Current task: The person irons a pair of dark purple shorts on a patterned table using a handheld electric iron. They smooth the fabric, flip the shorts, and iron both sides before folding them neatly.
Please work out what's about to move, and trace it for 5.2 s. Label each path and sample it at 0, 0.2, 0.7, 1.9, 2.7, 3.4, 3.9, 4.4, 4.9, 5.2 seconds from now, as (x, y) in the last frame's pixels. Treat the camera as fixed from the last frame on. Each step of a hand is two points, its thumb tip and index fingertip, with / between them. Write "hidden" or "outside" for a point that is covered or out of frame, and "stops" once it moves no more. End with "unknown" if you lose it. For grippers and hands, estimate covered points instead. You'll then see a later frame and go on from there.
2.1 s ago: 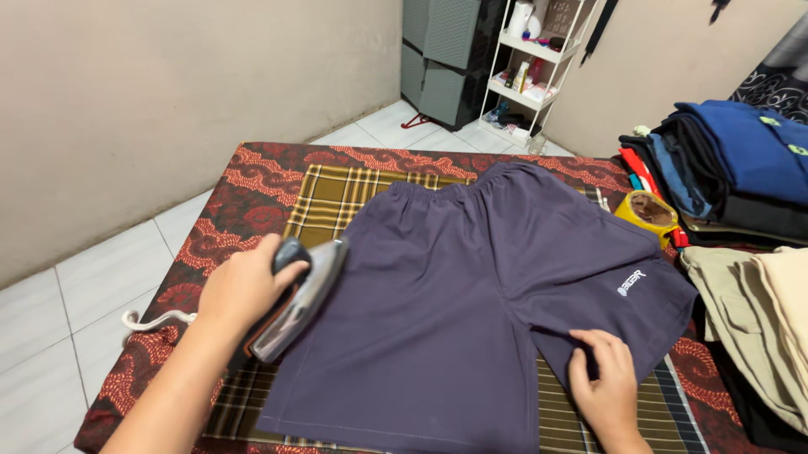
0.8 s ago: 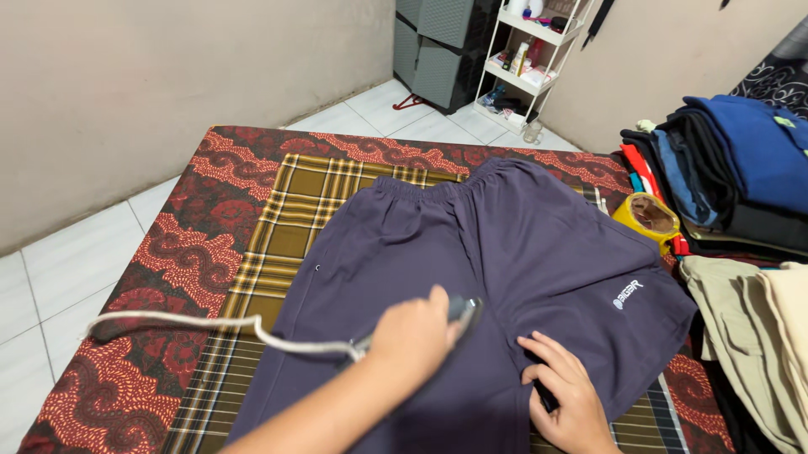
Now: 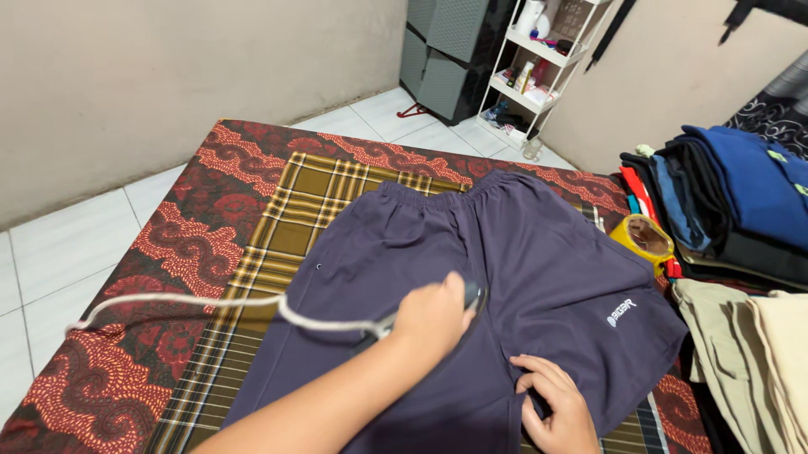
gray electric iron: (436, 318) (424, 312) (418, 253) (363, 323) (343, 349) (344, 349) (380, 294) (319, 359) (199, 321) (196, 322)
dark purple shorts: (477, 309) (477, 309) (477, 309) (477, 309) (477, 309) (477, 309) (477, 309) (477, 309) (477, 309) (466, 321)
left hand: (471, 311)/(449, 297) (456, 296)/(433, 284) (438, 232)/(428, 228) (379, 293)/(356, 285) (332, 311)/(323, 309) (348, 317)/(331, 309) (401, 269)/(376, 259) (334, 353)/(317, 327) (213, 291)/(175, 274) (280, 349)/(259, 324)
right hand: (527, 399)/(524, 390) (526, 399)/(523, 391) (527, 397)/(524, 389) (529, 399)/(525, 390) (529, 402)/(526, 393) (527, 394)/(527, 386) (532, 400)/(529, 395) (521, 404)/(514, 373) (522, 394)/(512, 375) (527, 392)/(521, 378)

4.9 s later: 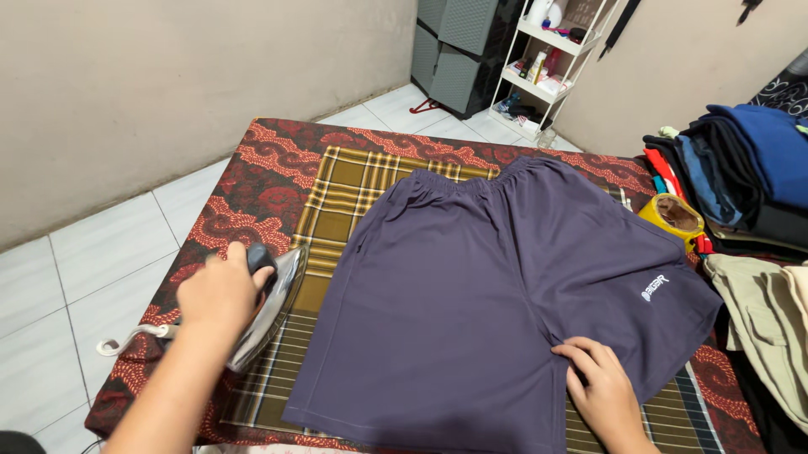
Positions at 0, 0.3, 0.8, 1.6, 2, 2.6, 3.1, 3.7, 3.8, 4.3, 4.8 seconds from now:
gray electric iron: (250, 309) (247, 310) (247, 310) (247, 310) (247, 310) (244, 319) (362, 295) (406, 258) (404, 270) (443, 317) (459, 310)
dark purple shorts: (511, 299) (511, 301) (515, 320) (495, 270) (489, 271) (499, 307) stops
left hand: (275, 274)/(241, 259) (338, 328)/(317, 305) (312, 363)/(299, 330) (380, 314)/(361, 275) (379, 312)/(360, 275) (249, 282)/(215, 280) (374, 245)/(346, 241) (419, 217)/(403, 201) (425, 228)/(406, 215) (467, 280)/(446, 266) (491, 280)/(474, 266)
right hand: (569, 369)/(559, 350) (574, 367)/(567, 354) (581, 421)/(572, 415) (408, 184)/(408, 185) (410, 178)/(417, 177) (496, 294)/(498, 260) (512, 308)/(517, 280) (514, 308)/(519, 284) (517, 305)/(523, 289) (529, 298)/(535, 296) (536, 296)/(541, 295)

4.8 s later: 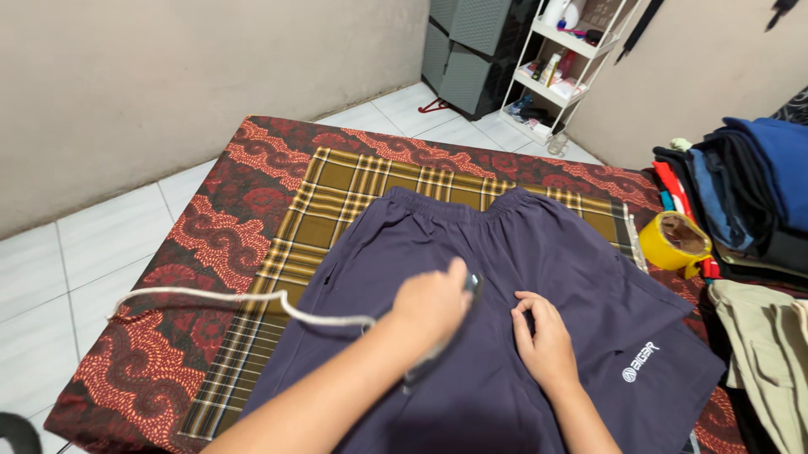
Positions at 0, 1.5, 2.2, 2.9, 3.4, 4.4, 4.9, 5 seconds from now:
gray electric iron: (437, 323) (261, 330) (194, 296) stops
dark purple shorts: (486, 322) (486, 322) (482, 306) (449, 218) (435, 230) (415, 252) (416, 258) (416, 258)
left hand: (468, 294)/(452, 279) (280, 302)/(253, 283) (299, 233)/(269, 206) (374, 97)/(360, 67) (437, 284)/(419, 260) (356, 365)/(357, 350) (349, 373)/(353, 357) (347, 371)/(352, 359)
right hand: (516, 312)/(521, 311) (510, 313)/(516, 297) (563, 228)/(578, 211) (604, 183)/(606, 174) (602, 318)/(621, 306) (568, 412)/(595, 391) (569, 385)/(583, 373) (567, 384)/(575, 376)

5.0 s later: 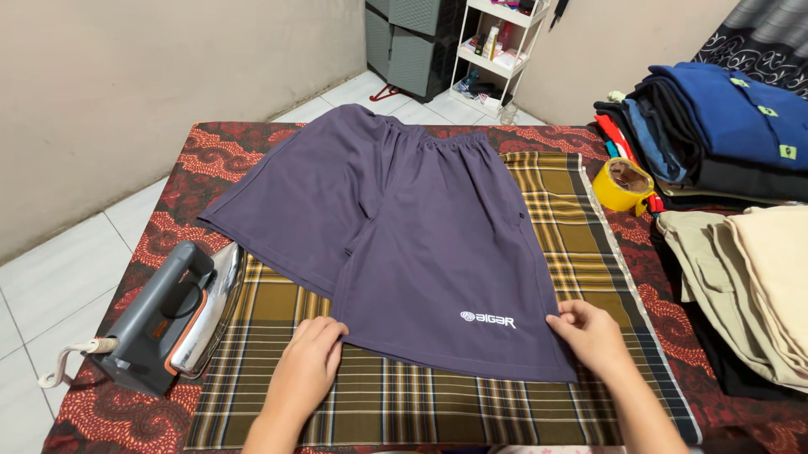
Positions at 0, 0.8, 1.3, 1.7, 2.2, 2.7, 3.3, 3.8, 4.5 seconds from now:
piece of yellow tape: hidden hidden hidden hidden hidden hidden (576, 201) (454, 306) (554, 207)
left hand: (341, 344)/(344, 332) (378, 164)/(344, 128) (365, 153)/(354, 143) (395, 220)/(389, 198) (377, 295)/(371, 272) (373, 297)/(367, 278) (370, 299)/(366, 280) stops
right hand: (551, 321)/(557, 313) (508, 187)/(522, 184) (587, 169)/(593, 158) (653, 191)/(664, 185) (655, 198)/(668, 190) (664, 196)/(659, 184) (603, 221)/(603, 203) (485, 311)/(475, 302) (571, 230)/(567, 221)

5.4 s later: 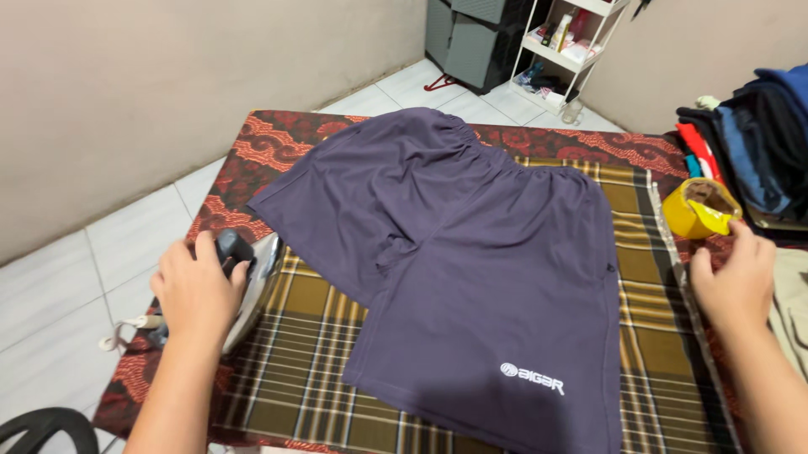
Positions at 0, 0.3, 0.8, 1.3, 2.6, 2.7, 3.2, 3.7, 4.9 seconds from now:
gray electric iron: (230, 288) (242, 307) (390, 354) (434, 261) (405, 348) (402, 352) (449, 271) (409, 383) (502, 302)
left hand: (246, 266)/(213, 241) (257, 269)/(222, 268) (424, 336)/(391, 321) (465, 235)/(441, 227) (445, 331)/(411, 323) (442, 341)/(407, 333) (491, 259)/(462, 246) (447, 380)/(413, 357) (553, 303)/(523, 282)
right hand: (698, 254)/(725, 236) (628, 316)/(646, 302) (604, 333)/(619, 339) (609, 337)/(623, 344) (613, 335)/(625, 346) (612, 335)/(624, 344) (618, 335)/(630, 341) (613, 341)/(625, 347) (617, 431)/(625, 440)

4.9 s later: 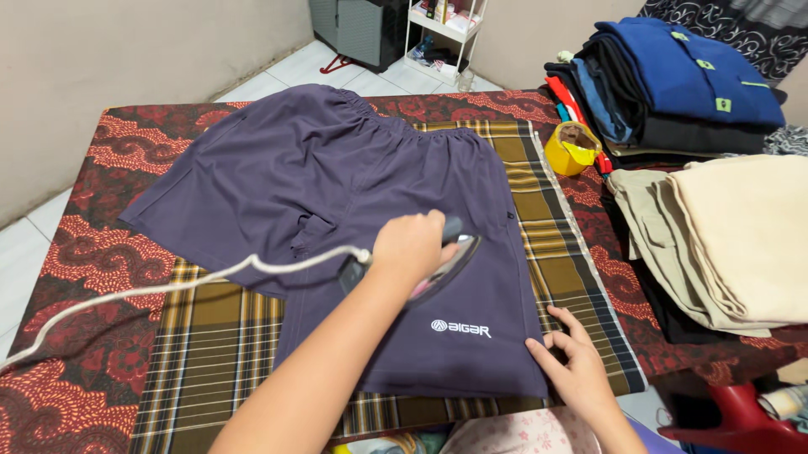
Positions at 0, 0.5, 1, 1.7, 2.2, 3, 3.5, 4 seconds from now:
gray electric iron: (419, 260) (448, 336) (462, 282) (466, 289) (471, 318) (395, 323) (365, 311) (362, 249)
left hand: (459, 249)/(432, 236) (491, 343)/(462, 316) (506, 282)/(484, 262) (508, 296)/(489, 269) (524, 328)/(496, 302) (436, 313)/(404, 293) (401, 291)/(371, 278) (369, 216)/(351, 213)
right hand: (532, 347)/(540, 353) (534, 382)/(548, 391) (544, 383)/(555, 395) (556, 386)/(562, 392) (586, 344)/(579, 346) (491, 314)/(498, 278) stops

